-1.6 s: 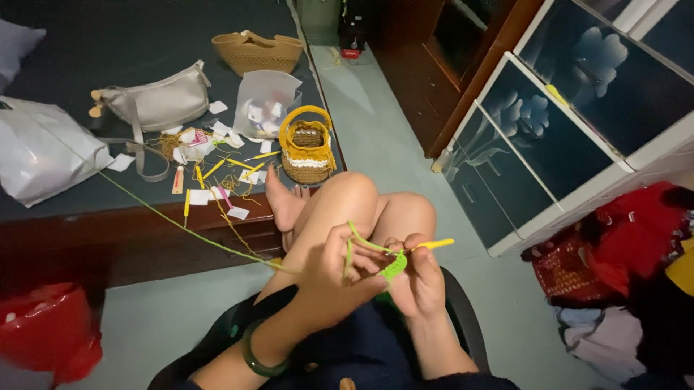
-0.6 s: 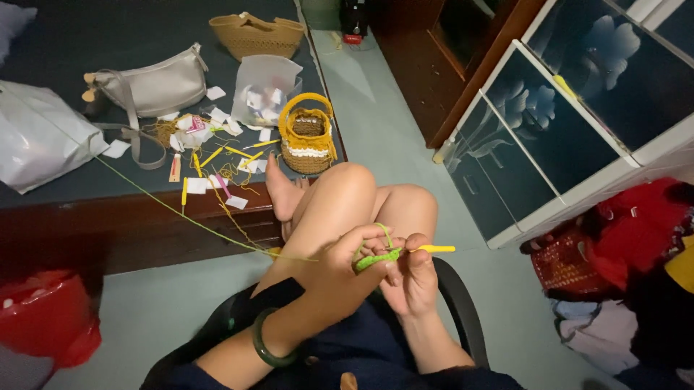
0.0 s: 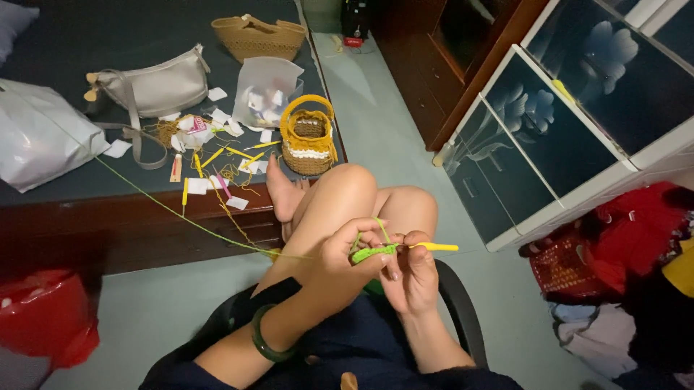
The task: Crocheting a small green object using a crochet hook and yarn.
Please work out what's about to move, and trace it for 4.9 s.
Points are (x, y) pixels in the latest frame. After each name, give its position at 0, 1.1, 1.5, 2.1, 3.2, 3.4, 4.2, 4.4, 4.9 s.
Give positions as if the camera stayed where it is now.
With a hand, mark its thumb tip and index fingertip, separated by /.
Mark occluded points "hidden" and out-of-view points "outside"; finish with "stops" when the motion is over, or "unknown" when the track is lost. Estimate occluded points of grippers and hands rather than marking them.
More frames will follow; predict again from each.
yellow-handled crochet hook: (425, 246) (437, 255) stops

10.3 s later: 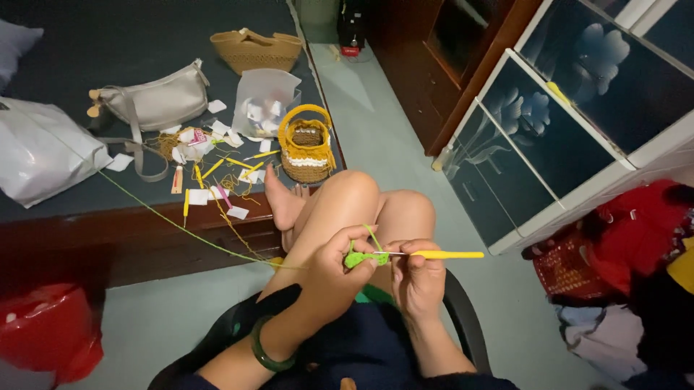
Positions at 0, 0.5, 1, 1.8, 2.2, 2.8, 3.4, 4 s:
yellow-handled crochet hook: (429, 255) (438, 263) (441, 274) (406, 316) (418, 309) (430, 260) (439, 267) (444, 281)
small green crochet piece with yarn: (365, 259) (358, 260) (358, 262) (352, 262) (353, 262) (361, 261) (356, 265) (357, 268)
left hand: (373, 258)/(373, 228) (367, 260)/(371, 232) (364, 261)/(370, 233) (357, 261)/(362, 230) (357, 263)/(364, 231) (371, 261)/(365, 226) (366, 265)/(365, 229) (368, 267)/(366, 230)
right hand: (418, 259)/(405, 251) (416, 269)/(406, 258) (408, 275)/(404, 262) (374, 286)/(383, 282) (387, 291)/(387, 278) (418, 264)/(404, 256) (423, 272)/(410, 265) (416, 282)/(407, 269)

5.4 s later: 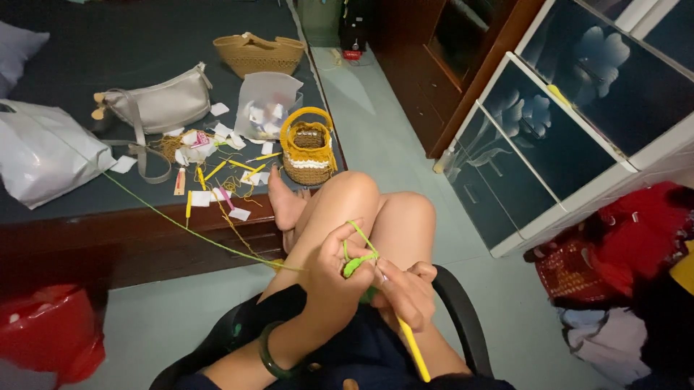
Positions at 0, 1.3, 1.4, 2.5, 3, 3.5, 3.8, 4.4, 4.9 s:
yellow-handled crochet hook: (404, 327) (452, 297) (453, 297) (442, 306) (431, 335) (449, 301) (456, 293) (454, 279) (440, 253)
small green crochet piece with yarn: (355, 264) (368, 265) (366, 265) (369, 270) (374, 276) (383, 274) (374, 267) (370, 260) (376, 260)
left hand: (367, 261)/(360, 223) (383, 268)/(367, 223) (380, 268)/(369, 224) (378, 275)/(380, 229) (396, 277)/(395, 237) (398, 278)/(384, 229) (389, 271)/(376, 220) (383, 269)/(381, 217) (380, 271)/(392, 232)
right hand: (378, 297)/(389, 286) (423, 294)/(419, 278) (424, 294)/(419, 280) (411, 299)/(405, 286) (405, 307)/(407, 296) (426, 298)/(422, 286) (432, 294)/(427, 281) (436, 280)/(426, 272) (434, 255)/(416, 259)

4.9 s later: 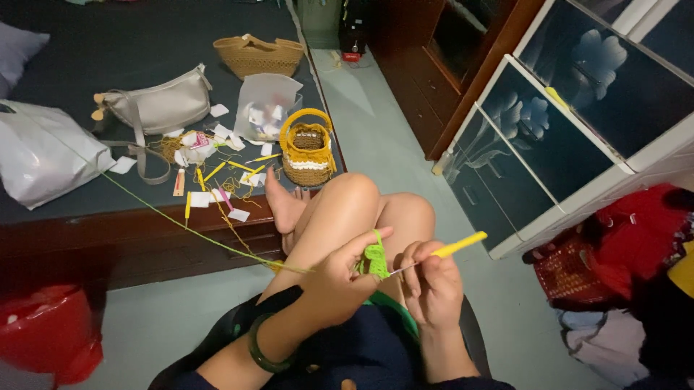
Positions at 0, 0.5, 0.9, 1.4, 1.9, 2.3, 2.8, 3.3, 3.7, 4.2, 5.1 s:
yellow-handled crochet hook: (439, 253) (443, 263) (448, 266) (438, 280) (433, 267) (437, 266) (445, 274) (450, 275) (451, 270) (449, 268) (437, 290)
small green crochet piece with yarn: (375, 260) (365, 250) (369, 254) (365, 264) (363, 267) (363, 270) (365, 272) (367, 272) (370, 272) (367, 265) (371, 272)
left hand: (379, 271)/(392, 233) (372, 269)/(385, 227) (372, 277)/(389, 234) (386, 276)/(387, 225) (384, 279)/(384, 224) (388, 283)/(385, 226) (385, 282)/(388, 228) (383, 287)/(391, 233) (381, 285)/(394, 237) (380, 283)/(391, 234) (389, 285)/(396, 248)
right hand: (433, 255)/(416, 259) (427, 264)/(415, 260) (430, 270)/(418, 265) (421, 283)/(414, 272) (425, 274)/(414, 262) (426, 272)/(417, 265) (429, 279)/(420, 273) (432, 279)/(424, 277) (436, 275)/(425, 274) (434, 272)/(422, 272) (413, 287)/(409, 276)

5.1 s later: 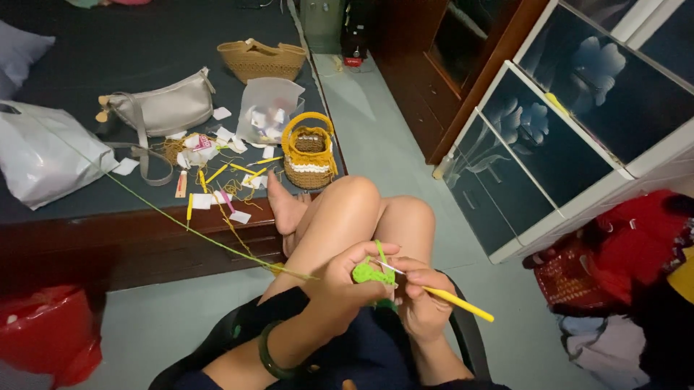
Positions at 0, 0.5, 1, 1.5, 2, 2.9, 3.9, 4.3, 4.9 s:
yellow-handled crochet hook: (438, 292) (427, 254) (433, 296) (436, 298) (437, 306) (447, 283) (443, 296) (425, 327) (446, 298)
small green crochet piece with yarn: (372, 274) (379, 261) (371, 268) (381, 273) (385, 278) (366, 269) (377, 280) (379, 285) (377, 273)
left hand: (390, 288)/(397, 250) (381, 274)/(388, 239) (381, 264)/(380, 227) (392, 273)/(383, 230) (398, 277)/(396, 240) (384, 270)/(387, 236) (394, 278)/(397, 248) (402, 284)/(399, 241) (385, 268)/(388, 234)
right hand: (414, 289)/(410, 279) (423, 256)/(411, 249) (404, 281)/(403, 274) (412, 286)/(412, 278) (411, 294)/(411, 289) (431, 284)/(428, 277) (421, 292)/(420, 283) (403, 300)/(407, 296) (427, 296)/(425, 285)

